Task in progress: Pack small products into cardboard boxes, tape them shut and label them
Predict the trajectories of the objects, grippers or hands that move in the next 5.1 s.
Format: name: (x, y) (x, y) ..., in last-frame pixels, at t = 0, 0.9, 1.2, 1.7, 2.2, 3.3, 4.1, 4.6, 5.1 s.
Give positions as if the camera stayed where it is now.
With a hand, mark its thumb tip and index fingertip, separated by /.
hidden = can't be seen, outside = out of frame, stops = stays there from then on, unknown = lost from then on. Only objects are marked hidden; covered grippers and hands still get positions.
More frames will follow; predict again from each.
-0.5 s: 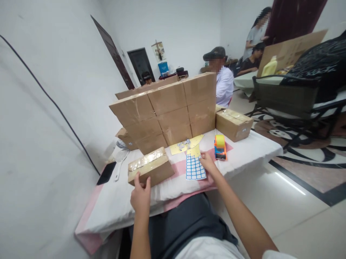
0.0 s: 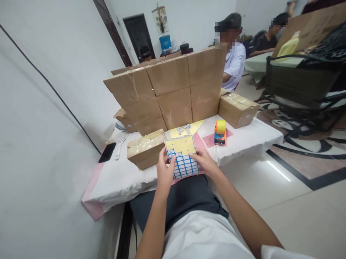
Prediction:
sheet of blue-bordered labels: (182, 157) (186, 167) (185, 162) (198, 144) stops
small blue-bordered sticker: hidden hidden (172, 158) (166, 157) (176, 153) (175, 147) (173, 140) (174, 143) (168, 150)
left hand: (175, 156)/(167, 147) (178, 164)/(181, 154) (169, 159)/(173, 152) (167, 158)/(166, 152) (174, 153)/(176, 153) (152, 150)/(151, 149) (138, 150)/(139, 145) (136, 150)/(138, 149) (135, 150)/(137, 151)
right hand: (187, 155)/(187, 154) (180, 163)/(180, 165) (185, 158)/(184, 160) (198, 134)/(200, 130) (174, 153)/(173, 153) (176, 146)/(178, 150) (172, 139)/(174, 142) (174, 142)/(175, 144) (169, 149)/(169, 152)

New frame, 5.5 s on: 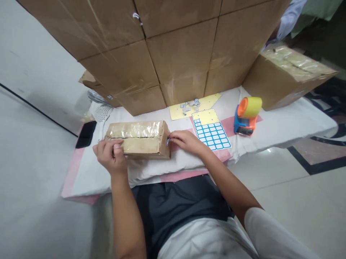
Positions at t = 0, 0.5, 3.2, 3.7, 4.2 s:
taped cardboard box: (137, 140) (138, 139) hidden (276, 77) (276, 77)
left hand: (116, 144)/(122, 143) (115, 144)/(122, 142) (149, 153)/(146, 150) (151, 153)/(152, 154) (151, 155)/(154, 155)

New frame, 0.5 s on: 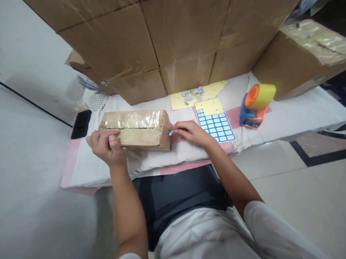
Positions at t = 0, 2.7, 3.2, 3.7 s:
taped cardboard box: (136, 130) hidden (294, 60) (294, 60)
left hand: (111, 136)/(119, 133) (148, 145)/(145, 142) (150, 145)/(151, 146) (151, 147)/(153, 147)

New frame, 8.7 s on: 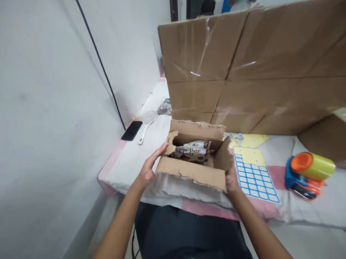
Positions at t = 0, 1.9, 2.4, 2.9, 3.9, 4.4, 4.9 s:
cardboard box with ragged flaps: (195, 155) (188, 154) (189, 154) (191, 160) stops
orange and blue tape dispenser: (307, 175) (304, 173) (302, 175) (296, 179) (258, 185) (275, 180) (290, 177)
strip of clear tape: hidden hidden hidden hidden hidden (266, 233) (203, 182)
left hand: (149, 174)/(164, 147) (202, 164)/(197, 151) (203, 166)/(198, 151) (210, 169)/(202, 145) (263, 221)/(257, 213) (265, 250)/(253, 237) (201, 189)/(195, 177)
right hand: (221, 170)/(214, 155) (298, 171)/(306, 166) (333, 166)/(304, 165) outside/(299, 165) (305, 188)/(267, 193) outside/(297, 173) unknown

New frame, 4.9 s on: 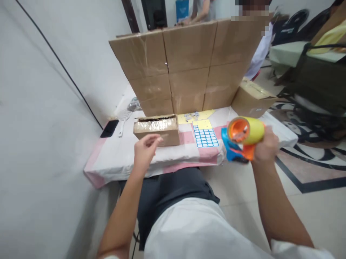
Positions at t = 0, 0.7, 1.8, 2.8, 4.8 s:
orange and blue tape dispenser: (213, 126) (228, 126) stops
strip of clear tape: (161, 140) (164, 141) (152, 140) (142, 128) (137, 127)
left hand: (159, 142)/(156, 139) (163, 136)/(160, 138) (153, 141)/(150, 139) (144, 140)/(144, 132) (145, 144)/(139, 137)

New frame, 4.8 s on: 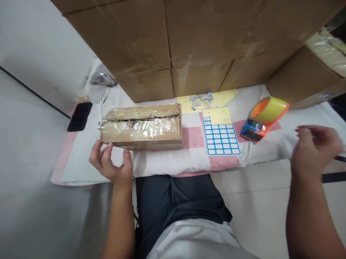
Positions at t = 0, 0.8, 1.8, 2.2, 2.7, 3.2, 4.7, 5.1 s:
sheet of blue-bordered labels: (220, 132) (216, 147) (206, 168) (203, 161) (199, 165) (203, 164) (214, 125) (214, 125)
small blue-bordered sticker: hidden hidden (192, 146) (189, 154) (189, 158) (194, 159) (174, 158) (186, 162)
left hand: (127, 150)/(113, 143) (206, 169)/(212, 167) (193, 191)/(188, 160) (189, 170)/(185, 156) (187, 164)/(187, 158) (201, 167)/(197, 150) (166, 162)/(173, 157) (183, 165)/(186, 161)
right hand: (304, 127)/(294, 121) (218, 129)/(223, 121) (207, 155)/(207, 147) (204, 158)/(205, 150) (199, 154)/(198, 145) (197, 163)/(202, 166) (207, 120)/(205, 112) (185, 164)/(182, 167)

